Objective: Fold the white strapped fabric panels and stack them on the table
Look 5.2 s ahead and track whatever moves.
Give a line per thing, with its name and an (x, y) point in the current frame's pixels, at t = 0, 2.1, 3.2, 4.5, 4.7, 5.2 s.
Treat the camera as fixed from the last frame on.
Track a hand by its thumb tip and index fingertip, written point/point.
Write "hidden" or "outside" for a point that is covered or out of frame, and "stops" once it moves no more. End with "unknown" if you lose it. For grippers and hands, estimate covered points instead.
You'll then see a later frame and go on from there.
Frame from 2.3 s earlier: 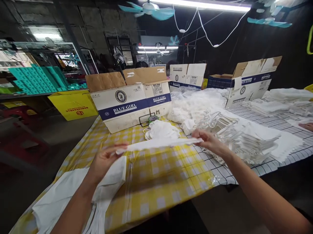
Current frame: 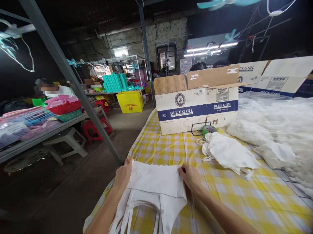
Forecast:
white scalloped strapped top: (154, 185) (206, 221) stops
white scalloped strapped top: hidden (238, 140) (305, 139) (255, 215) (263, 220) outside
right hand: (181, 168)/(182, 173) (227, 148)/(229, 146) outside/(295, 112) (247, 182)/(236, 176) (263, 188)/(241, 174) (283, 216)/(260, 197)

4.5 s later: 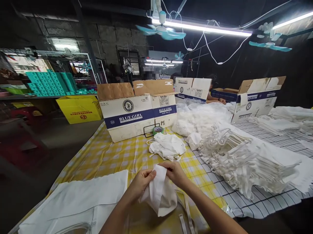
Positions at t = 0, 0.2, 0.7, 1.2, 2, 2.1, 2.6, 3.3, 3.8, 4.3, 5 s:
white scalloped strapped top: (160, 192) (162, 193) (170, 208) (185, 193) (167, 172) (165, 169) (168, 184) (164, 179) (170, 189) (175, 202) (190, 192)
left hand: (157, 172)/(162, 174) (158, 177)/(161, 184) (164, 184)/(166, 190) (167, 166)/(167, 167) (120, 166)/(121, 172) (116, 165)/(119, 168) (83, 165)/(80, 178) (130, 207)/(141, 199) (155, 227)/(156, 226) (175, 176)/(176, 175) (185, 154)/(182, 158)
right hand: (161, 169)/(156, 167) (163, 170)/(156, 164) (171, 185)/(166, 177) (184, 164)/(177, 156) (206, 157)/(213, 161) (204, 152)/(207, 156) (226, 139)/(232, 149) (195, 173)/(195, 174) (192, 162)/(192, 164) (189, 226)/(185, 220) (215, 220)/(207, 214)

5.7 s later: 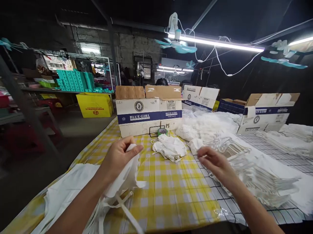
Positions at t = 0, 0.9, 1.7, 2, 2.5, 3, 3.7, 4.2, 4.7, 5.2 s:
white scalloped strapped top: (125, 177) (133, 209) (154, 208) (161, 227) (163, 191) (164, 178) (165, 175) (165, 175) (168, 179) (167, 180)
left hand: (140, 147)/(130, 153) (166, 169)/(153, 169) (126, 155)/(114, 159) (100, 185)/(88, 185) (143, 173)/(141, 174) (143, 164)/(143, 164) (144, 194)/(146, 179) (189, 196)/(192, 181) (192, 198)/(192, 182) (190, 195)/(192, 183)
right hand: (201, 160)/(199, 156) (166, 193)/(155, 161) (193, 200)/(186, 189) (231, 196)/(221, 187) (190, 176)/(192, 181) (187, 165)/(188, 168) (198, 187)/(195, 183) (190, 232)/outside outside outside

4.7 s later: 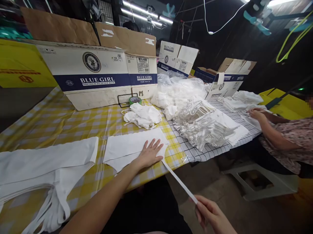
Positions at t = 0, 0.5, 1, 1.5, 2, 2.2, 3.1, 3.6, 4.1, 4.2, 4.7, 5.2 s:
white scalloped strapped top: (134, 150) (132, 151) (121, 151) (127, 149) (128, 148) (130, 147) (132, 148) (132, 148) (133, 147) (133, 148) (134, 147) (137, 148)
left hand: (162, 157)/(163, 144) (160, 155)/(163, 145) (175, 152)/(178, 154) (164, 151)/(164, 159) (150, 150)/(152, 153) (149, 148)/(150, 146) (150, 145)/(151, 146) (150, 145)/(149, 148) (150, 145)/(149, 148) (150, 145)/(149, 147) (148, 149)/(151, 145) (115, 161)/(122, 151)
right hand: (197, 200)/(190, 200) (203, 179)/(197, 176) (175, 152)/(176, 164) (163, 158)/(164, 153) (156, 152)/(156, 155) (155, 145)/(156, 148) (152, 142)/(152, 144) (151, 143)/(150, 145) (151, 143)/(150, 145) (152, 142)/(151, 145) (156, 150)/(156, 147) (169, 188)/(172, 179)

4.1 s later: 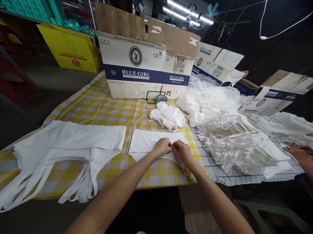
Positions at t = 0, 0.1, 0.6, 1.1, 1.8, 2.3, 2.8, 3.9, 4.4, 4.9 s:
white scalloped strapped top: (156, 145) (157, 145) (159, 145) (161, 147) (160, 150) (161, 151) (162, 151) (156, 151) (149, 149) (150, 148)
left hand: (172, 148)/(171, 150) (172, 148)/(171, 149) (172, 152)/(174, 148) (140, 154)/(146, 146) (143, 168)/(149, 150) unknown
right hand: (175, 146)/(173, 148) (176, 146)/(174, 148) (180, 155)/(179, 152) (188, 200)/(191, 191) unknown

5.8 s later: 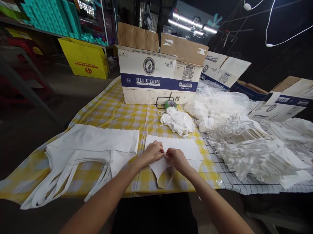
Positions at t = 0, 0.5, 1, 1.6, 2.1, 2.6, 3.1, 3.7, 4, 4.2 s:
white scalloped strapped top: (173, 152) (174, 152) (173, 152) (173, 152) (171, 151) (179, 139) (181, 156) (178, 167) (181, 169) (180, 172)
left hand: (163, 154)/(164, 155) (164, 153)/(164, 155) (164, 153)/(163, 156) (154, 145)/(157, 141) (152, 139)/(150, 138) (159, 121)/(157, 119) (145, 159)/(149, 161) (141, 178)/(149, 174) (143, 176)/(151, 175) (142, 181)/(150, 182)
right hand: (170, 155)/(167, 157) (171, 154)/(168, 156) (169, 154)/(166, 154) (170, 203)/(167, 186) (193, 143)/(195, 144) (206, 134)/(205, 138) (216, 164)/(213, 165) (214, 186)/(206, 179) (218, 185)/(210, 179) (217, 188)/(210, 184)

